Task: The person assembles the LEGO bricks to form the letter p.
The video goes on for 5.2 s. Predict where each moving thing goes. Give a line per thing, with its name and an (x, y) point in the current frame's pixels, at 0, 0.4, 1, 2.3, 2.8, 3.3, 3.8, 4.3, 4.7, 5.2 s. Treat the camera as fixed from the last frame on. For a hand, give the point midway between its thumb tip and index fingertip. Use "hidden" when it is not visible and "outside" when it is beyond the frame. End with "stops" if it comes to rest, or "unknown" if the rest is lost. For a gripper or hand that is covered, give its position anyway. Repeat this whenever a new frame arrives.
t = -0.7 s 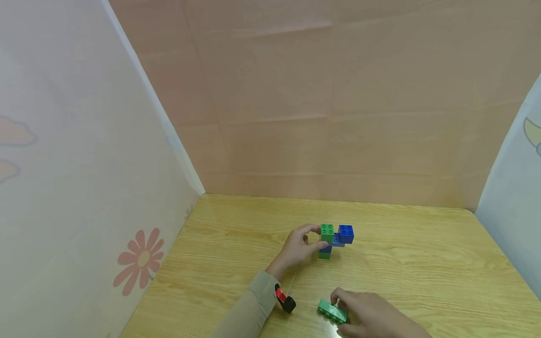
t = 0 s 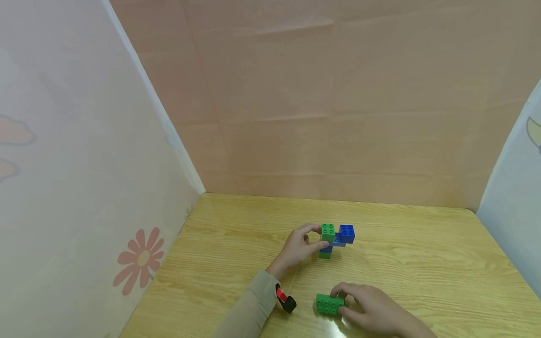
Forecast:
long green LEGO brick: (330, 304) (332, 287) (336, 254) (336, 227) (336, 230) (337, 229) (336, 229) (337, 228) stops
right hand: (340, 308) (341, 289) (347, 256) (347, 229) (347, 227) (346, 224) (348, 225) (345, 231) (344, 228) (343, 225)

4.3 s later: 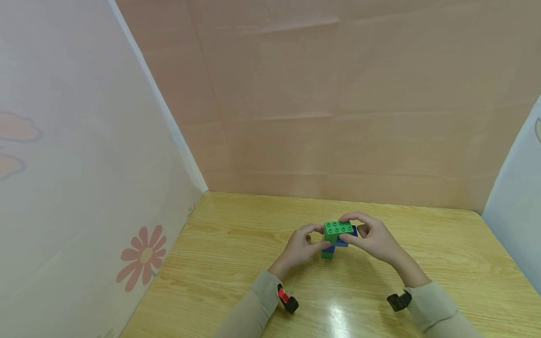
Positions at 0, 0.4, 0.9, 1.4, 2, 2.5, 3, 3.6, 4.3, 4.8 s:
long green LEGO brick: (339, 228) (339, 225) (338, 225) (338, 226) (337, 227) (337, 227) (337, 227) (336, 227) (337, 226) (336, 216)
right hand: (348, 232) (347, 228) (345, 225) (346, 227) (343, 228) (343, 229) (344, 229) (357, 233) (358, 238) (355, 232)

